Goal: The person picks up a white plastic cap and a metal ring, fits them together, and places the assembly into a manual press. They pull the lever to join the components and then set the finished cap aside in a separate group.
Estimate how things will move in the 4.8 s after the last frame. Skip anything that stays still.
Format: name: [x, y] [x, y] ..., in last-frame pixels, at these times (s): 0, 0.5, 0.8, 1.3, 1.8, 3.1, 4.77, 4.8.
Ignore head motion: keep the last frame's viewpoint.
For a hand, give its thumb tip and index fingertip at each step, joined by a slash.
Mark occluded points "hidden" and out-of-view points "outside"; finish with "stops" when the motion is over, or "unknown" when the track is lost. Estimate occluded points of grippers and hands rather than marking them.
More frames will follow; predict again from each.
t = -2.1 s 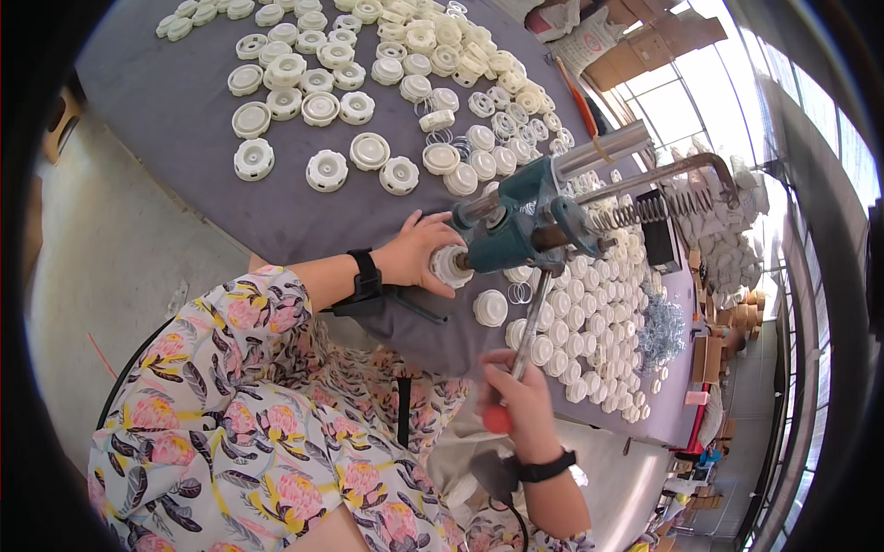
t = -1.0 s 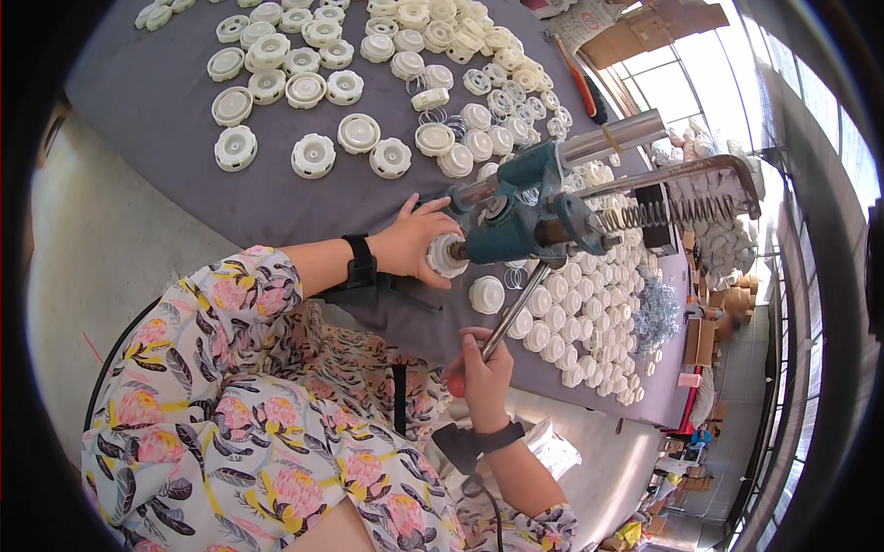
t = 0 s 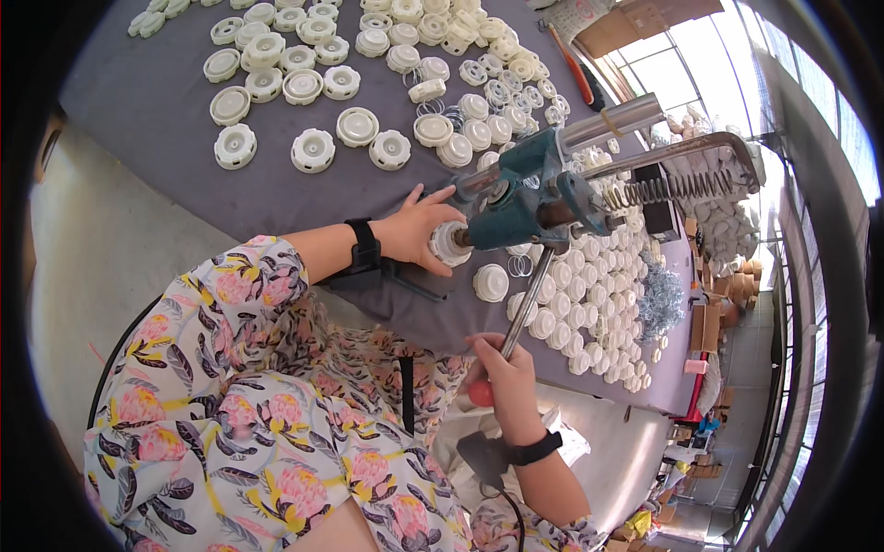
press lever with red knob: [519, 322] [506, 314] [504, 305] [632, 262] [633, 258] hidden [645, 196] [645, 196]
white plastic cap: [449, 243] [449, 244] [452, 250] [422, 158] [354, 104] [363, 104] stops
white plastic cap: hidden hidden hidden outside outside [238, 7] [189, 90] [186, 95]
left hand: [446, 274]/[461, 222] [444, 281]/[460, 227] [446, 285]/[458, 232] [430, 197]/[419, 126] [354, 144]/[337, 83] [235, 29]/[242, 10] [188, 111]/[195, 84] [187, 116]/[196, 88]
right hand: [482, 338]/[469, 340] [463, 322]/[455, 322] [466, 309]/[469, 298] [741, 276]/[712, 265] [746, 281]/[712, 261] [739, 325]/[730, 288] [612, 314]/[620, 294] [610, 312]/[617, 293]

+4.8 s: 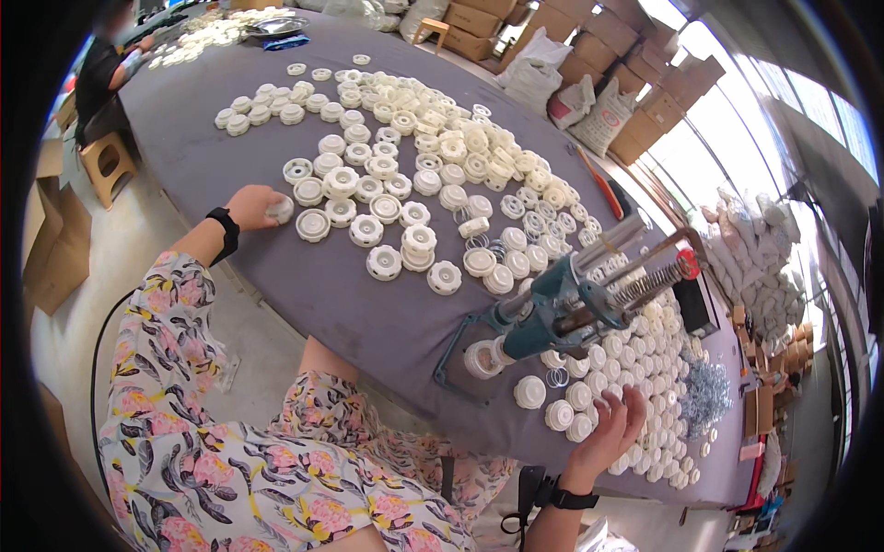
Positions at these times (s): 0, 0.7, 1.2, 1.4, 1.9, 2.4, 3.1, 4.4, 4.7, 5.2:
press lever with red knob: [628, 297] [628, 297] [628, 297] [628, 297] [628, 297] [628, 297] [628, 297] [626, 328] [544, 410] [538, 410]
white plastic cap: [278, 208] [303, 297] [446, 338] [470, 361] [487, 372] [490, 361] [488, 355] stops
left hand: [273, 223]/[281, 201] [290, 316]/[310, 293] [429, 332]/[434, 330] [461, 353]/[463, 355] [479, 377]/[484, 351] [481, 386]/[495, 340] [478, 381]/[485, 338] [487, 379]/[492, 334] stops
right hand: [626, 405]/[634, 388] [502, 396]/[491, 391] [461, 377]/[458, 364] [489, 381]/[497, 368] [501, 374]/[501, 360] [512, 360]/[506, 351] [480, 376]/[506, 359] [702, 273]/[698, 248] [520, 464]/[534, 441] [503, 435]/[501, 432]

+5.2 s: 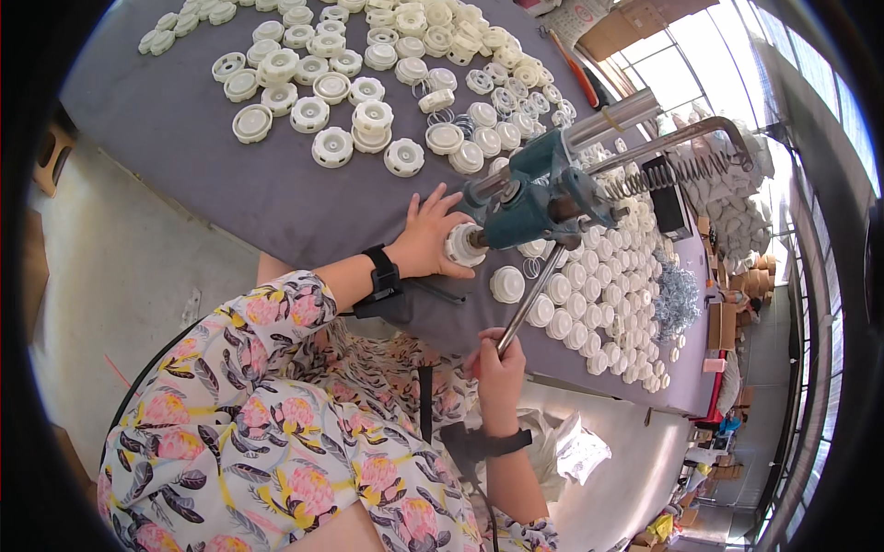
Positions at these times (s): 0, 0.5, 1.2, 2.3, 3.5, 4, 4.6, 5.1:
press lever with red knob: [522, 310] [527, 306] [649, 187] [654, 182] stops
white plastic cap: [464, 244] [466, 251] [434, 170] [328, 85] stops
white plastic cap: [269, 34] [269, 34] [269, 34] [271, 42] [435, 266] [456, 259] [466, 241] [466, 249]
left hand: [466, 280]/[468, 224] [467, 285]/[469, 231] [447, 203]/[426, 148] [266, 55]/[272, 32] [422, 286]/[447, 246] [445, 255]/[450, 233] [470, 271]/[470, 217] [468, 281]/[474, 228]
right hand: [485, 342]/[482, 338] [496, 348]/[536, 324] [684, 174]/[684, 160] [376, 320]/[369, 310] [442, 273]/[434, 256] [469, 268]/[469, 261] [479, 254]/[482, 250] [683, 253]/[685, 238]

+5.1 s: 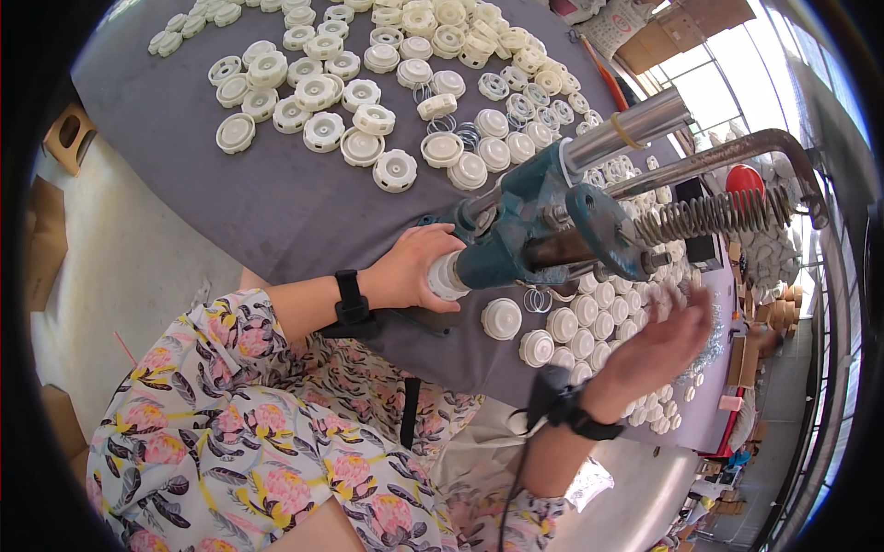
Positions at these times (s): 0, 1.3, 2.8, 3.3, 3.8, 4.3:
press lever with red knob: [670, 228] [507, 343] [664, 277] [677, 289] [659, 278] [659, 278]
white plastic cap: [447, 276] [451, 269] [384, 138] [396, 143] stops
white plastic cap: [300, 39] [300, 39] [300, 39] [300, 39] [304, 17] [221, 78]
left hand: [453, 308]/[465, 250] [457, 298]/[463, 241] [391, 171]/[391, 89] [281, 85]/[260, 69] [305, 36]/[319, 10] [223, 107]/[239, 72]
right hand: [697, 310]/[703, 289] [457, 384]/[469, 363] [788, 247]/[756, 279] [747, 244]/[728, 241] [735, 445]/[710, 429] [310, 278]/[311, 287]

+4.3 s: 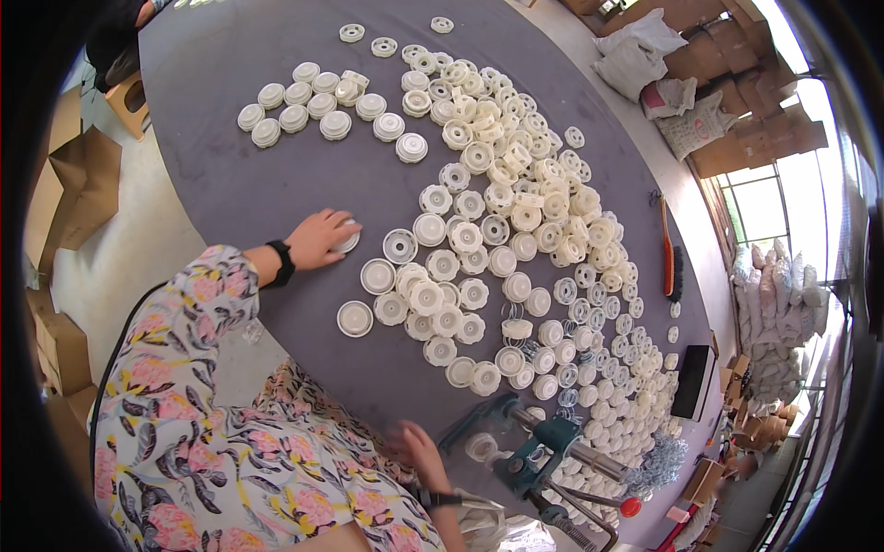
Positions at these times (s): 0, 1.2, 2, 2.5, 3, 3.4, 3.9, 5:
white plastic cap: [343, 235] [400, 334] [403, 382] [443, 403] stops
white plastic cap: [412, 148] [420, 152] [362, 350] [406, 391] stops
white plastic cap: [388, 127] [388, 127] [361, 317] [407, 360] stops
white plastic cap: [351, 87] [351, 87] [351, 87] [351, 87] [361, 94] [351, 132] [356, 276] [383, 298]
white plastic cap: hidden [328, 105] [328, 105] [328, 105] [332, 129] [335, 146] [330, 279] [330, 281]
white plastic cap: hidden [333, 84] [333, 84] [333, 84] [330, 101] [327, 115] [293, 177] [293, 177]
white plastic cap: hidden hidden [302, 139] [302, 139] [301, 136] [301, 135] [267, 202] [267, 202]
white plastic cap: [251, 117] [251, 117] [251, 117] [251, 117] [251, 117] [251, 117] [251, 117] [293, 127]
left hand: [340, 255]/[358, 224] [424, 166]/[420, 132] [355, 364]/[367, 334] [404, 280]/[418, 239] [361, 120]/[367, 75] [334, 160]/[353, 127] [358, 282]/[390, 249] [307, 138]/[302, 108]
right hand: [407, 430]/[400, 421] [408, 331]/[394, 329] [404, 375]/[408, 371] [434, 412]/[462, 407] [432, 418]/[455, 407] [427, 423]/[453, 410] [428, 418]/[457, 409] [435, 397]/[454, 406]

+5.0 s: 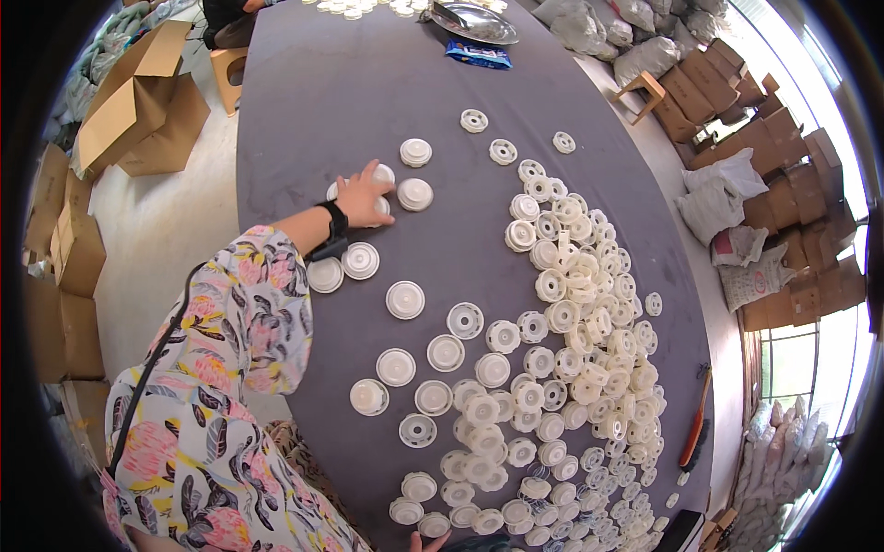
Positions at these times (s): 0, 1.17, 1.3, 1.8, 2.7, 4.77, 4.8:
white plastic cap: [376, 207] [343, 225] [343, 228] [331, 254] [354, 372] stops
white plastic cap: [338, 193] [267, 243] stops
white plastic cap: [414, 152] [414, 152] [414, 152] [414, 152] [420, 155] [402, 297] [421, 332]
left hand: [387, 224]/[391, 186] [347, 245]/[346, 209] [349, 248]/[350, 207] [345, 273]/[337, 232] [436, 191]/[426, 142] [392, 319]/[408, 276] [401, 348]/[427, 305]

